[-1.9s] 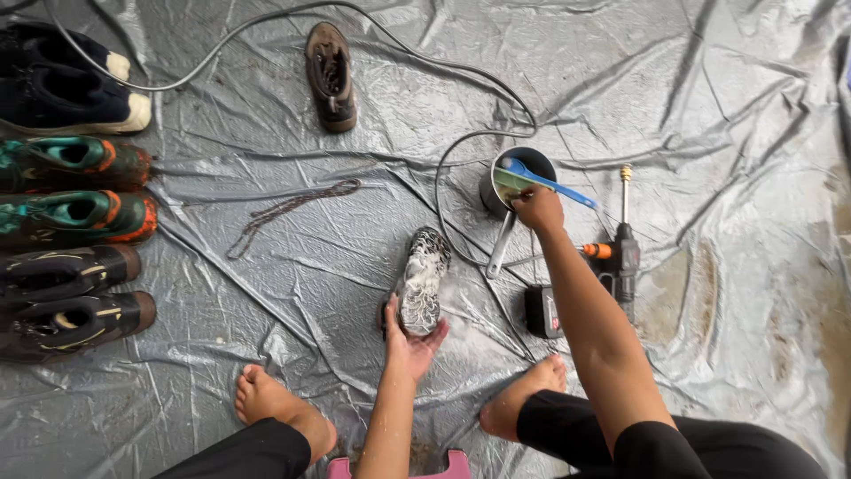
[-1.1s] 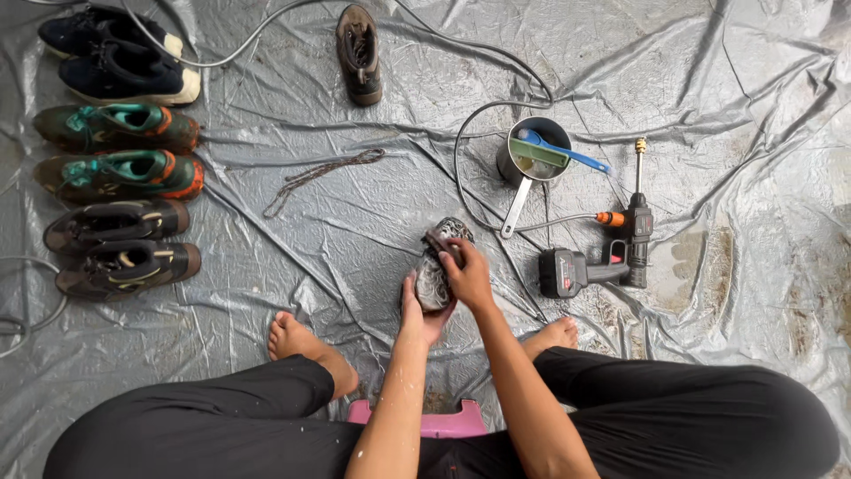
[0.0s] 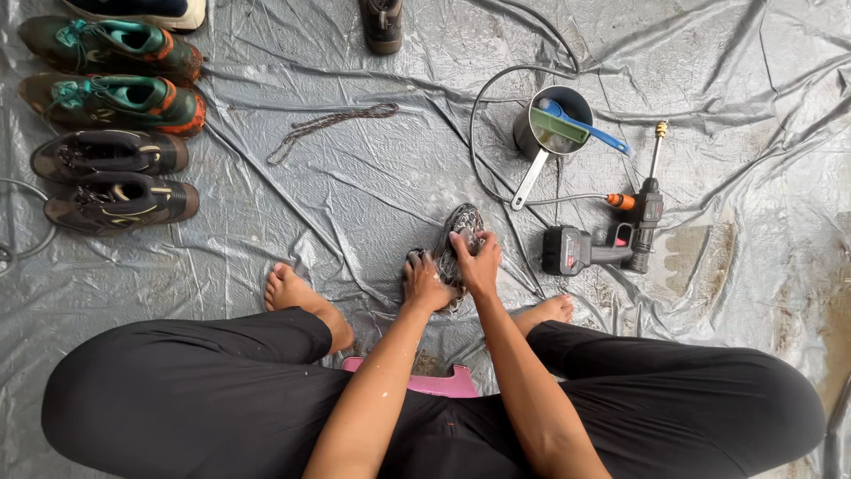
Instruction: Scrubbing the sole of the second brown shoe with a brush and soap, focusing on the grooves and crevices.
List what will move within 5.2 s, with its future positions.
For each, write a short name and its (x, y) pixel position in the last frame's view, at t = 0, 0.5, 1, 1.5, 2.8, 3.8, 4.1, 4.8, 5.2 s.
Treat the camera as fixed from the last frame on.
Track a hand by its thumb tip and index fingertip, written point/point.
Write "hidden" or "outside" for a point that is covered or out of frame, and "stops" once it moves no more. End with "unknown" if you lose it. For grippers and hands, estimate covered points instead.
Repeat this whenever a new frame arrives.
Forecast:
soapy brown shoe: (453, 253) (436, 256) (423, 200) (418, 221) (423, 229) (405, 207) (413, 207) (423, 217) (440, 245)
small dark scrub brush: (472, 242) (460, 250) (425, 231) (454, 216) (465, 222) (433, 253) (450, 248) (458, 219) (459, 215)
left hand: (468, 294)/(427, 259) (445, 216)/(431, 229) (422, 175)/(430, 175) (388, 176)/(393, 179) (410, 176)/(404, 192) (398, 175)/(400, 188) (401, 176)/(403, 190) (421, 221)/(389, 221) (421, 219)/(461, 246)
right hand: (450, 241)/(476, 243) (451, 242)/(462, 239) (413, 255)/(431, 223) (427, 245)/(450, 218) (435, 245)/(458, 217) (424, 285)/(438, 248) (434, 277)/(449, 244) (467, 219)/(468, 218) (445, 227)/(460, 217)

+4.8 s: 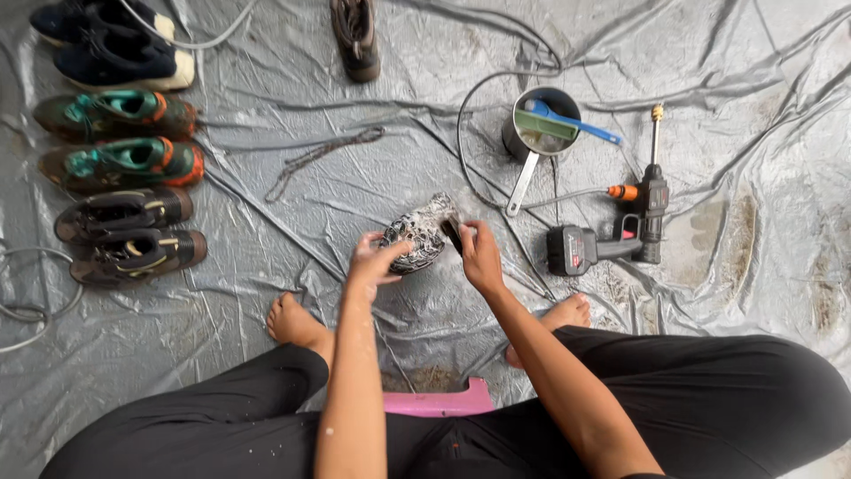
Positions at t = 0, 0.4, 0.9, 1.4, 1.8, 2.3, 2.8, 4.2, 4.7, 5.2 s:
soapy brown shoe: (419, 237) (439, 262) (442, 261) (444, 265) (451, 271) (448, 272) (447, 275) (447, 273) (441, 262) (440, 267)
small dark scrub brush: (455, 234) (454, 231) (415, 271) (460, 238) (474, 240) (424, 272) (474, 247) (462, 246) (450, 243) (452, 251)
left hand: (415, 242)/(387, 244) (416, 239)/(462, 260) (400, 278)/(433, 267) (426, 258)/(463, 270) (438, 262)/(476, 278) (429, 262)/(469, 276) (433, 266)/(468, 277) (441, 264)/(456, 281) (435, 263)/(460, 269) (430, 264)/(459, 265)
right hand: (463, 233)/(465, 231) (440, 245)/(456, 233) (428, 260)/(450, 241) (436, 260)/(463, 240) (445, 249)/(471, 234) (414, 279)/(434, 252) (446, 255)/(473, 239) (435, 255)/(459, 242) (431, 256)/(458, 242) (429, 264)/(451, 251)

